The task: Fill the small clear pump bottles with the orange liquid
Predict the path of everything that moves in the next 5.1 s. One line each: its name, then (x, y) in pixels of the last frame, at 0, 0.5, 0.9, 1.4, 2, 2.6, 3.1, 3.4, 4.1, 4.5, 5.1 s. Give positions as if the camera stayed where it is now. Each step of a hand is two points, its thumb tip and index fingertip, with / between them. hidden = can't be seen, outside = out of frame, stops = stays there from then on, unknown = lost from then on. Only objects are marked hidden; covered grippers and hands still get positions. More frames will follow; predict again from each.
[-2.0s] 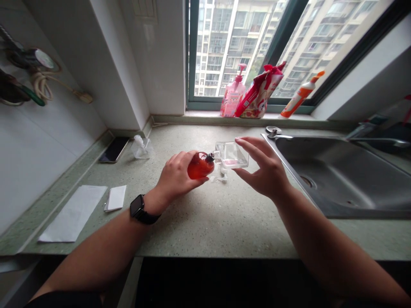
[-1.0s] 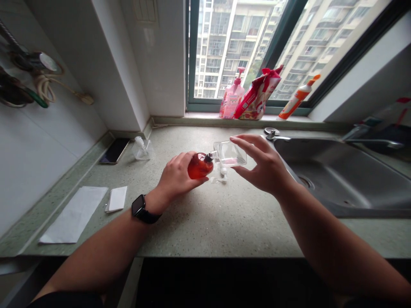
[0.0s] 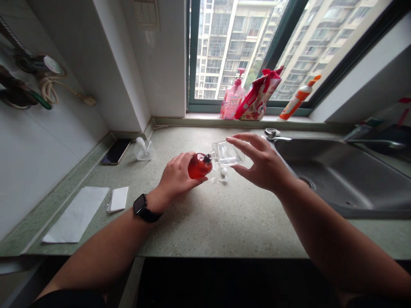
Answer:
clear square bottle: (229, 153) (228, 153) (227, 152) (226, 152) (224, 151) (224, 151) (222, 150) (221, 150) (219, 148) (219, 148) (216, 146)
right hand: (234, 162)/(225, 139) (234, 161)/(223, 140) (233, 160)/(221, 138) (232, 159)/(220, 139) (232, 157)/(218, 139) (232, 157)/(217, 138) (232, 156)/(214, 138) (233, 155)/(213, 137) (232, 153)/(209, 137) (231, 152)/(208, 137) (230, 151)/(204, 138)

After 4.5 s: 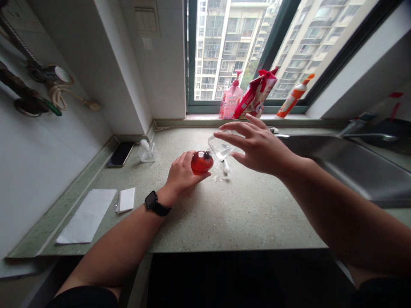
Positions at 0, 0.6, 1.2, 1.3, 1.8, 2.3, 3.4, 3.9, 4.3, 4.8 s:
clear square bottle: (222, 146) (219, 145) (218, 145) (218, 145) (216, 145) (215, 144) (209, 145) (204, 144) (203, 143) (200, 144)
right hand: (234, 150)/(211, 136) (233, 149)/(208, 137) (230, 148)/(207, 137) (230, 148)/(207, 137) (228, 147)/(205, 137) (228, 146)/(203, 137) (223, 142)/(196, 138) (215, 142)/(190, 139) (214, 140)/(188, 138) (211, 142)/(187, 139)

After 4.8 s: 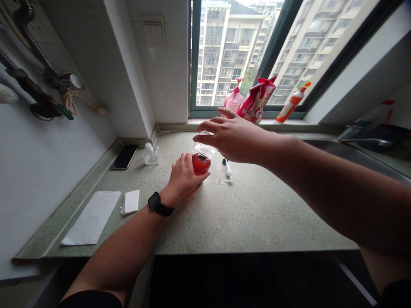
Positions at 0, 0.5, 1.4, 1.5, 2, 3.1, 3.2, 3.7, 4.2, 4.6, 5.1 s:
right hand: (215, 146)/(192, 142) (211, 146)/(192, 142) (207, 146)/(190, 143) (207, 146)/(190, 143) (204, 147)/(189, 144) (204, 149)/(189, 144) (204, 149)/(189, 144) (205, 148)/(189, 144) (207, 145)/(189, 145) (205, 149)/(189, 149) (201, 150)/(188, 149)

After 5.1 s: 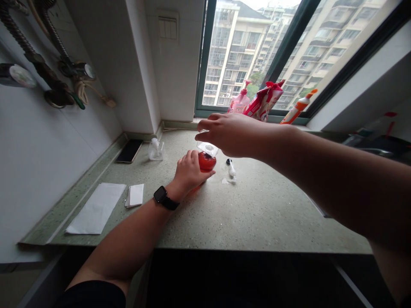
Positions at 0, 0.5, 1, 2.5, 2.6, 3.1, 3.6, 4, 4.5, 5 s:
amber plastic bottle: (206, 163) (206, 162) (207, 162) (198, 160) (197, 159) (211, 157) stops
clear square bottle: (208, 146) (210, 146) (212, 145) (233, 159) (234, 159) (232, 163) (226, 169) (224, 168) (223, 170) (225, 173)
white pump head: (231, 170) (231, 170) (231, 170) (231, 170) (231, 170) (231, 170) (231, 170) (231, 170) (232, 172) (255, 151)
left hand: (213, 172)/(201, 159) (213, 172)/(201, 159) (213, 172)/(201, 159) (205, 166)/(195, 151) (205, 166)/(194, 149) (218, 169)/(208, 145) (224, 182)/(216, 152) (224, 179)/(213, 153) (221, 180)/(213, 155) (224, 182)/(216, 158)
right hand: (209, 148)/(197, 146) (214, 146)/(199, 146) (221, 145)/(200, 141) (234, 166)/(240, 153) (234, 165)/(239, 155) (233, 172)/(236, 157) (228, 185)/(228, 164) (242, 163)/(237, 158) (237, 172)/(228, 170) (252, 156)/(247, 150)

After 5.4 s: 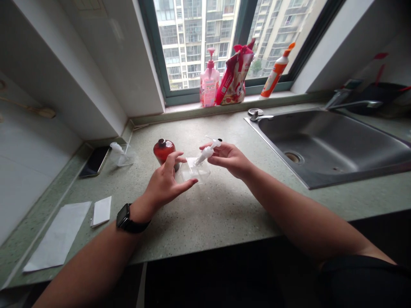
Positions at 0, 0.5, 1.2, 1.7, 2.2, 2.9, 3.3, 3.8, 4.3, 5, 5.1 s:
clear square bottle: (196, 170) (195, 169) (192, 163) (194, 165) (195, 170) (181, 152) (101, 143) (116, 172) (112, 169) stops
white pump head: (207, 151) (200, 159) (192, 152) (197, 154) (202, 159) (178, 137) (98, 128) (118, 161) (113, 161) stops
left hand: (196, 181)/(183, 156) (197, 181)/(183, 158) (193, 175)/(176, 154) (193, 176)/(177, 155) (198, 182)/(183, 157) (179, 171)/(156, 141) (111, 155)/(84, 136) (121, 179)/(111, 164) (116, 176)/(103, 159) (129, 171)/(99, 154) (128, 171)/(100, 155)
right hand: (206, 162)/(200, 152) (201, 163)/(193, 159) (205, 158)/(201, 154) (209, 163)/(199, 152) (201, 168)/(196, 160) (212, 151)/(208, 140) (225, 134)/(224, 129) (226, 137)/(225, 133) (223, 143)/(225, 130) (219, 147)/(214, 143) (220, 148)/(214, 145)

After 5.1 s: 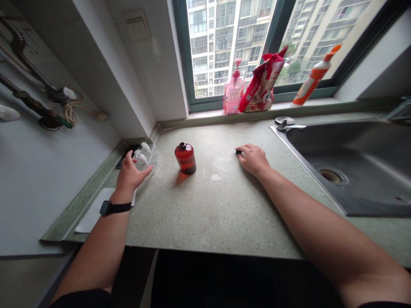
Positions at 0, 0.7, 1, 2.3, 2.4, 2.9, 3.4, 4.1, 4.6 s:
amber plastic bottle: (186, 158) (186, 158) (185, 158) (198, 174) (198, 174) (199, 174) (197, 171) (199, 173) (192, 166)
small black bottle cap: (238, 151) (232, 153) (229, 152) (208, 169) (208, 170) (209, 171) (209, 167) (208, 170) (202, 160)
left hand: (152, 167)/(133, 151) (188, 159)/(173, 141) (194, 165)/(183, 150) (204, 184)/(201, 162) (204, 183)/(202, 163) (203, 184)/(202, 163) (200, 181)/(200, 161) (203, 181)/(201, 160) (201, 177)/(194, 155)
right hand: (238, 155)/(233, 152) (231, 153)/(232, 152) (228, 152)/(231, 151) (213, 173)/(209, 166) (212, 174)/(207, 169) (212, 175)/(214, 173) (216, 171)/(213, 168) (215, 173)/(207, 168) (219, 166)/(215, 161)

